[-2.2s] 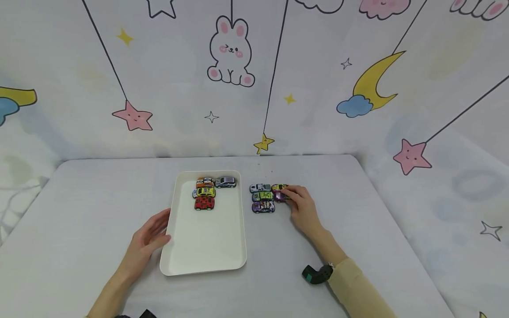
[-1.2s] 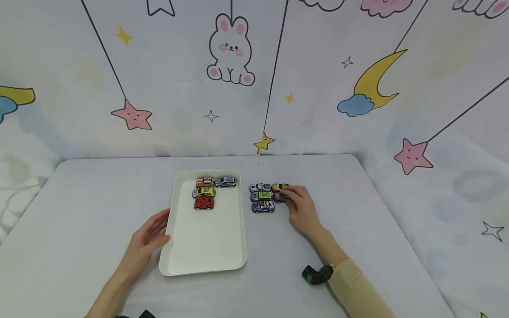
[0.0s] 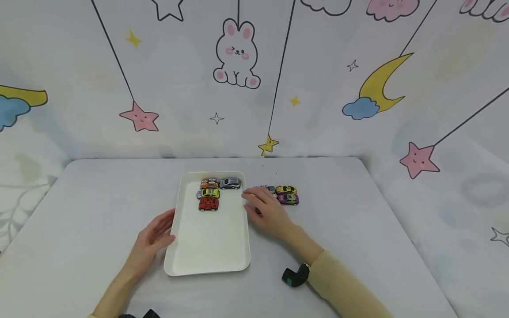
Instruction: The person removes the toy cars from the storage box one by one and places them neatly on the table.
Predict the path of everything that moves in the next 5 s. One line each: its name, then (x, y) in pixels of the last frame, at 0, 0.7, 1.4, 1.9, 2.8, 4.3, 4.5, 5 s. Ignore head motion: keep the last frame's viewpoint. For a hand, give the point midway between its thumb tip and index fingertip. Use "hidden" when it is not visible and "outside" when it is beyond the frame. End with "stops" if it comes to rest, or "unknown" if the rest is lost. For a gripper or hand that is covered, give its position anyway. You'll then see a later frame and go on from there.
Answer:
silver toy car: (230, 183) (227, 184) (229, 188) (229, 189) (234, 181) (287, 202) (288, 205) (288, 208)
right hand: (245, 203) (230, 190) (231, 188) (231, 189) (237, 182) (291, 203) (293, 206) (293, 207)

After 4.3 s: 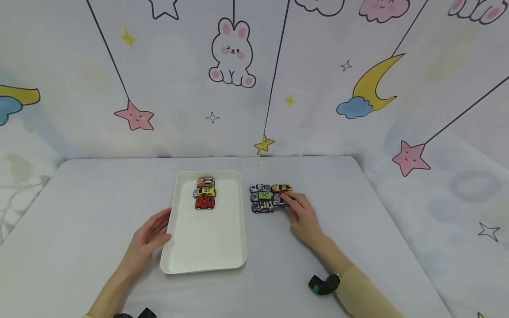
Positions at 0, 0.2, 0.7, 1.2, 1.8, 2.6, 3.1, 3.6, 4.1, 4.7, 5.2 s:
right hand: (286, 201) (289, 204) (289, 206) (289, 206) (289, 206) (258, 214) (221, 219) (210, 205) (208, 205) (209, 205) (211, 208)

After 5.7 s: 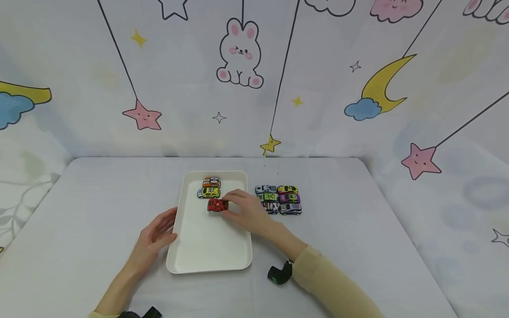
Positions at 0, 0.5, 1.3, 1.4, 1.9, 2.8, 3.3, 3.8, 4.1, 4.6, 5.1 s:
red toy car: (218, 205) (236, 200) (274, 194) (277, 193) (296, 189) (308, 191) stops
right hand: (222, 208) (242, 204) (281, 196) (284, 195) (304, 190) (315, 190) (313, 190) (314, 190) (314, 190) (314, 187) (282, 193)

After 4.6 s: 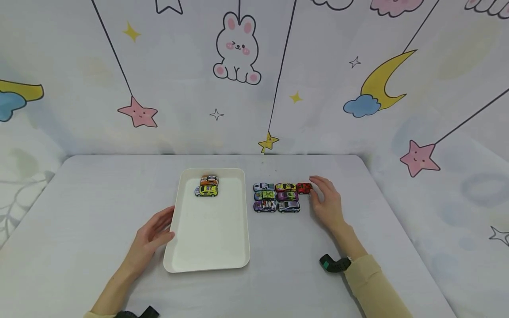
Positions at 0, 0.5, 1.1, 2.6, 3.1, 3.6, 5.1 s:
yellow and white toy car: (206, 191) (206, 191) (206, 191) (206, 191) (208, 191) (210, 192) (251, 190)
right hand: (313, 185) (280, 191) (234, 206) (213, 192) (214, 193) (215, 193) (259, 194)

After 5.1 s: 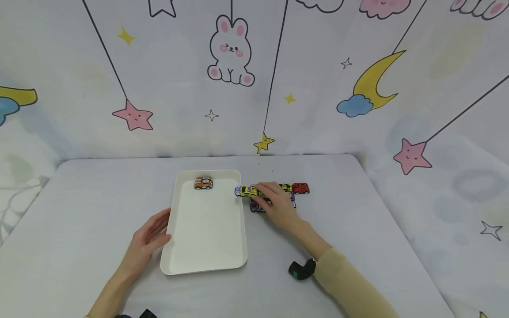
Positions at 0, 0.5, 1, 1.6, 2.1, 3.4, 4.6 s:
yellow and white toy car: (247, 191) (264, 193) (285, 192) (299, 191) (306, 193) (305, 196) hidden
right hand: (255, 194) (273, 196) (296, 195) (309, 194) (316, 195) (314, 198) (286, 190)

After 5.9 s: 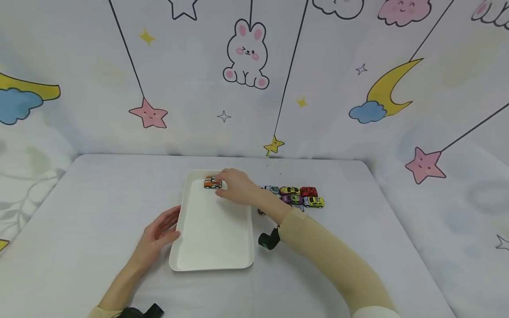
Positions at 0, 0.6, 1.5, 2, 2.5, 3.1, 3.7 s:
orange and white toy car: (213, 183) (214, 184) (222, 192) (230, 192) (245, 192) (260, 195) (279, 199)
right hand: (215, 187) (215, 184) (224, 194) (232, 193) (249, 192) (265, 195) (285, 199)

